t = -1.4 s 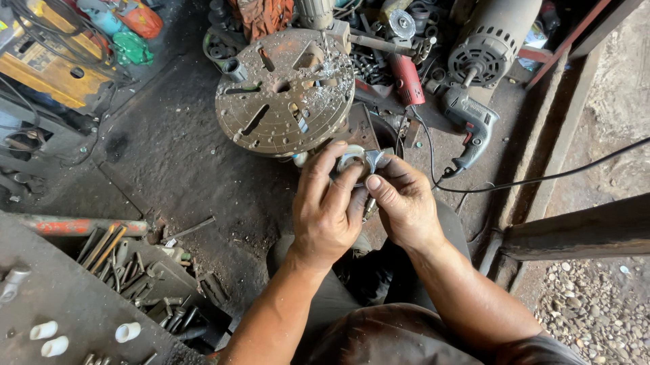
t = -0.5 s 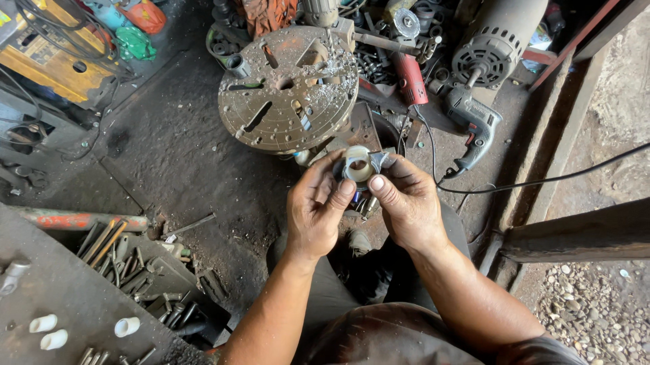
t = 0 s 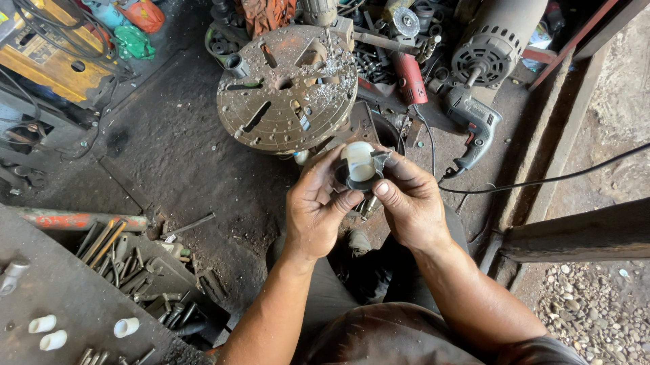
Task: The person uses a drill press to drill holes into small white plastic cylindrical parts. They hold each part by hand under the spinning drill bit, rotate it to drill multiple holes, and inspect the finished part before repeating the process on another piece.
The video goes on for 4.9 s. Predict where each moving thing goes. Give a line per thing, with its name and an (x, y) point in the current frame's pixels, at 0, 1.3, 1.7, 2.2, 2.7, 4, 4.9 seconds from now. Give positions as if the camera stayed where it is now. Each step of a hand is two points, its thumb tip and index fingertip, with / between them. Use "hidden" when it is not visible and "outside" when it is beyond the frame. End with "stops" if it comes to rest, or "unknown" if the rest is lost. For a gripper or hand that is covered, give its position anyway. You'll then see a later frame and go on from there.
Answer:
white plastic bushing: (360, 161) (361, 175) (364, 181) (388, 163) (384, 155) (408, 152) (409, 158)
dark metal ring housing: (360, 175) (369, 187) (373, 192) (384, 180) (387, 177) (399, 161) (408, 164)
left hand: (363, 191)/(343, 146) (353, 194)/(344, 170) (355, 191)/(352, 174) (367, 164)/(386, 150) (375, 154)/(385, 127) (394, 171)/(393, 134) (403, 175)/(397, 146)
right hand: (377, 179)/(374, 148) (371, 202)/(380, 161) (373, 205)/(381, 168) (385, 194)/(394, 153) (394, 194)/(401, 154) (424, 161)/(406, 152) (430, 157)/(408, 169)

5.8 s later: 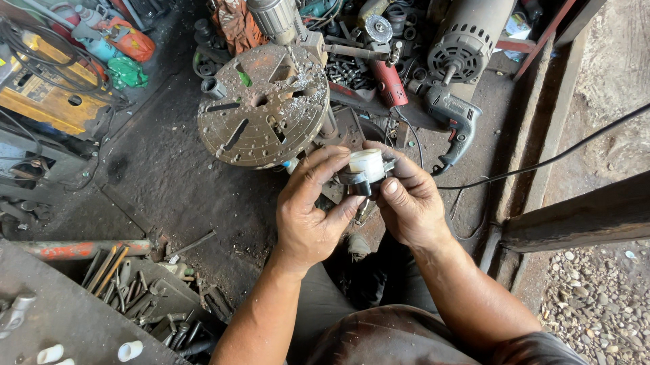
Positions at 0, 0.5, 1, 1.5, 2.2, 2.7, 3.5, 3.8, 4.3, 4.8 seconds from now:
white plastic bushing: (367, 165) (353, 164) (354, 172) (350, 172) (350, 181) (358, 183) (344, 181) (351, 179) (355, 181) (356, 180)
dark metal ring housing: (360, 182) (340, 173) (341, 179) (337, 178) (332, 191) (336, 186) (335, 187) (342, 187) (351, 196) (351, 187)
left hand: (363, 192)/(346, 154) (336, 176)/(332, 146) (343, 185)/(343, 159) (333, 183)/(341, 160) (342, 204)/(339, 170) (354, 211)/(340, 169) (339, 201)/(321, 152) (317, 179)/(320, 152) (334, 184)/(331, 187) (322, 172)/(330, 181)
right hand: (383, 177)/(370, 138) (362, 184)/(361, 153) (342, 185)/(342, 155) (351, 190)/(347, 171) (354, 196)/(356, 186) (354, 206)/(358, 191) (358, 184)/(358, 198) (369, 179)/(362, 192) (368, 176)/(364, 196) (376, 164)/(360, 186)

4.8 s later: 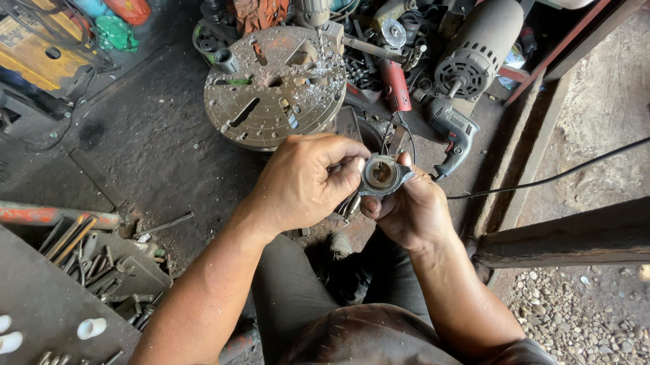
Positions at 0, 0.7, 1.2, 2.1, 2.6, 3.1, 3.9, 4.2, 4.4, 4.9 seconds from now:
white plastic bushing: (381, 170) (385, 172) (385, 174) (387, 174) (379, 172) (359, 145) (301, 108) (303, 104) (304, 102) (310, 96)
dark metal ring housing: (382, 175) (386, 182) (384, 188) (385, 187) (372, 184) (350, 153) (296, 110) (298, 106) (299, 110) (302, 110)
left hand: (365, 153)/(367, 165) (363, 171)/(376, 165) (363, 175)/(376, 166) (368, 177)/(379, 167) (372, 183)/(369, 133) (351, 162)/(351, 138) (302, 120)/(298, 108) (296, 115)/(294, 105) (295, 120)/(293, 104) (301, 125)/(296, 107)
right hand: (404, 157)/(385, 176) (404, 156)/(381, 173) (405, 158)/(387, 177) (404, 156)/(385, 174) (401, 165)/(384, 169) (359, 160)/(364, 138) (307, 117)/(314, 110) (302, 110)/(311, 106) (305, 112)/(314, 100) (304, 111)/(314, 97)

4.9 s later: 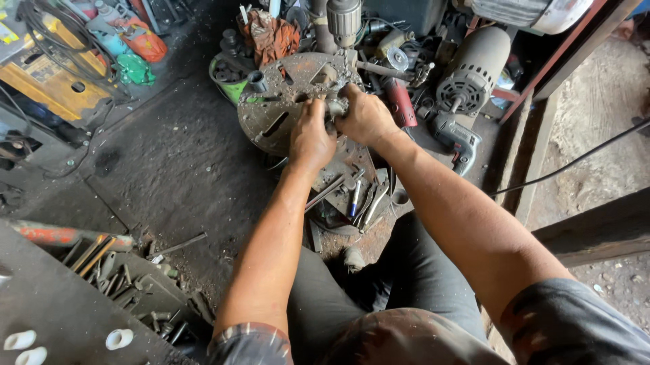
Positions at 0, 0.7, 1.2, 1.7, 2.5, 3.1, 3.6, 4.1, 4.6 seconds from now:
white plastic bushing: (338, 105) (356, 111) (363, 106) (361, 98) (355, 94) (350, 85) (348, 79) (349, 77) (349, 73)
dark metal ring housing: (329, 120) (279, 116) (277, 102) (292, 110) stops
left hand: (333, 129)/(329, 114) (299, 104)/(284, 105) (294, 72)/(282, 60) unknown
right hand: (333, 119)/(342, 107) (352, 122)/(360, 105) (361, 116)/(369, 103) (360, 107)/(364, 95) (354, 103)/(358, 90) (350, 92)/(353, 82) (349, 84)/(349, 76) (347, 83)/(347, 80) (348, 77)/(347, 73)

